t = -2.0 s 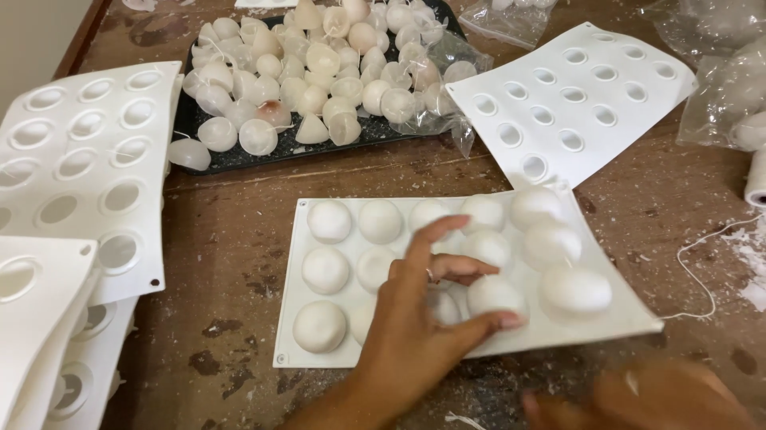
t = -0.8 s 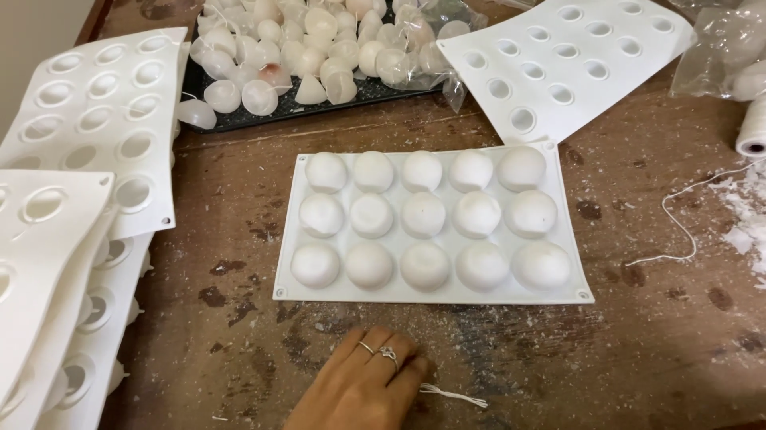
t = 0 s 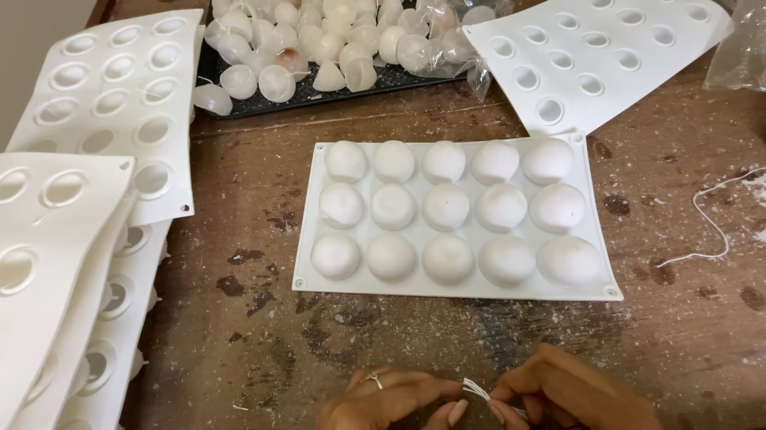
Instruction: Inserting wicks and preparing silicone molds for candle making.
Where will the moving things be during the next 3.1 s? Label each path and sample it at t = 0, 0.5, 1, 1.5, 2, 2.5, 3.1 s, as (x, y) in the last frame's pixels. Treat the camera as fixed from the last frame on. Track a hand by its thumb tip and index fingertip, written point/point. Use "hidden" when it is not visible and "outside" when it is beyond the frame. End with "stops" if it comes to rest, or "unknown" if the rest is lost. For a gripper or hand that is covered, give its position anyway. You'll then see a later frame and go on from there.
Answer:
small bundle of cut white wicks: (479, 391) (485, 389) (528, 388) (547, 417) hidden hidden hidden
single short white wick: hidden hidden (408, 342) (513, 325) (508, 307) (510, 301) (512, 295)
left hand: (458, 403)/(449, 382) (471, 397)/(471, 384) (380, 342)/(390, 331) (494, 330)/(494, 308) (499, 298)/(487, 269) (508, 309)/(501, 295) (412, 236)/(422, 236)
right hand: (499, 399)/(505, 390) (498, 394)/(507, 391) (554, 400)/(557, 388) (559, 362)/(537, 309) (501, 303)/(499, 311) (500, 331)/(502, 327) (518, 311)/(515, 302)

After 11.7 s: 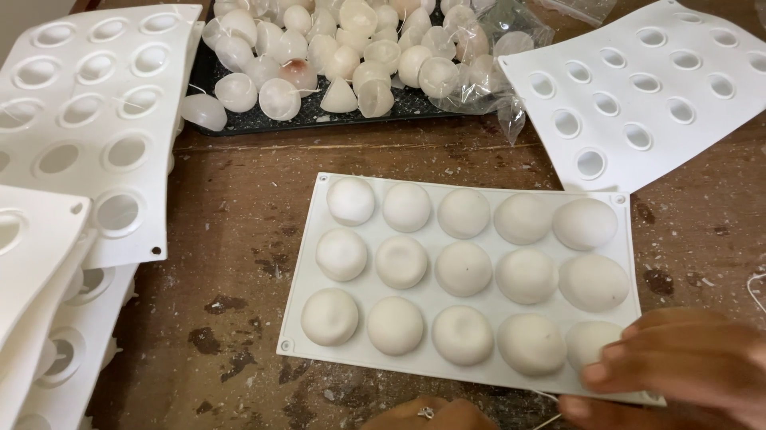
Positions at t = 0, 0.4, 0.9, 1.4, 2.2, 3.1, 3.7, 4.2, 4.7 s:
white silicone mold with 15 domes: (463, 274) (463, 274) (463, 274) (463, 274) (469, 260) (502, 243) (480, 249) (479, 276) (475, 277)
single short white wick: (545, 395) (592, 384) (648, 371) hidden hidden (535, 415) (522, 397) (499, 374) (501, 421)
long thin metal needle: (547, 423) (561, 380) (568, 356) hidden hidden (499, 304) (496, 318) (469, 261) (473, 273)
left hand: (456, 415)/(461, 407) outside/(471, 410) (480, 396)/(461, 336) outside/(488, 334) (446, 339)/(513, 308) (497, 270)/(502, 242) (473, 310)/(511, 279) (480, 389)/(521, 342) (489, 382)/(513, 335)
right hand: (561, 429)/(545, 414) (587, 414)/(549, 391) (663, 363)/(688, 351) outside unknown

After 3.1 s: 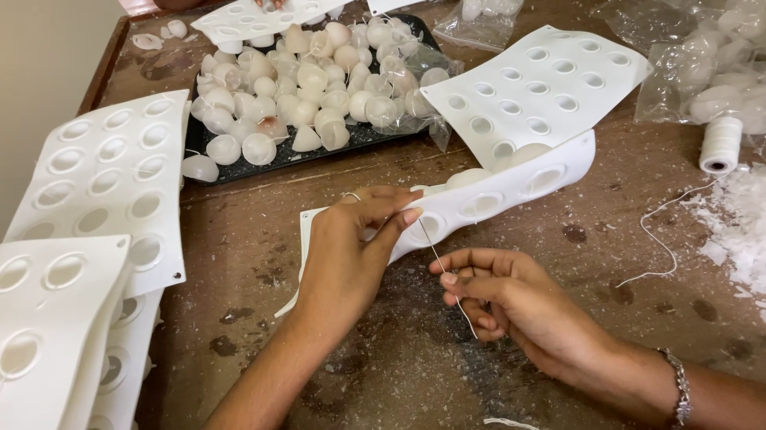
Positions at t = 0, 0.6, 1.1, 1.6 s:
white silicone mold with 15 domes: (445, 215) (430, 223) (430, 243) (428, 244)
single short white wick: (469, 322) (463, 317) (452, 312) (460, 347)
long thin metal needle: (433, 248) (438, 263) (418, 230) (424, 240)
left hand: (413, 213)/(418, 197) (407, 248)/(428, 221) (418, 300)/(436, 258) (423, 293)/(433, 257)
right hand: (456, 289)/(437, 275) (452, 288)/(439, 276) (456, 289)/(457, 286) (449, 317)/(456, 302)

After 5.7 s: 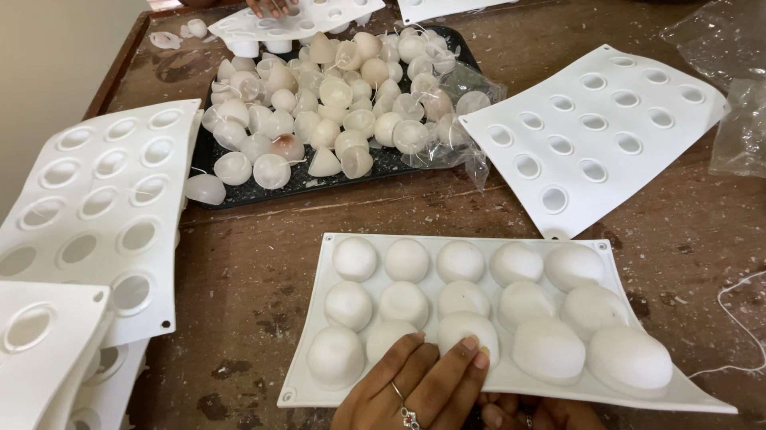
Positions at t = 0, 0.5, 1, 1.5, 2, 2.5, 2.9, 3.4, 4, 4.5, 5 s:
white silicone mold with 15 domes: hidden hidden (462, 316) (466, 342) (462, 336) (462, 330) (467, 288) (466, 273) (471, 272) (475, 263) (461, 271)
single short white wick: hidden hidden hidden (465, 414) (473, 301) hidden hidden hidden hidden hidden hidden
long thin metal needle: hidden hidden (452, 288) (464, 302) (479, 276) (477, 293) (475, 307) (473, 324) (498, 367) (481, 319) (473, 308)

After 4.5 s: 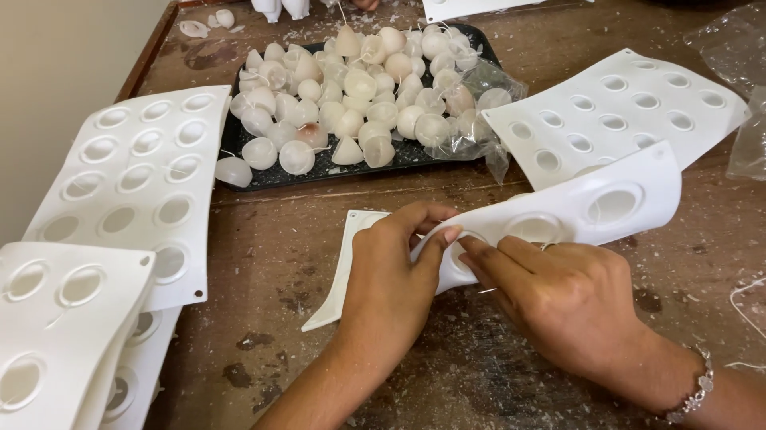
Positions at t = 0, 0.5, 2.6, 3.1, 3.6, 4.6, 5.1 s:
white silicone mold with 15 domes: (485, 239) (471, 246) hidden (479, 297) (483, 322) (470, 300) (478, 310)
long thin metal needle: (487, 291) (481, 282) hidden hidden hidden hidden (483, 365)
left hand: (451, 228)/(451, 213) (453, 246)/(461, 237) unknown
right hand: (487, 272)/(468, 244) (469, 278)/(488, 267) unknown

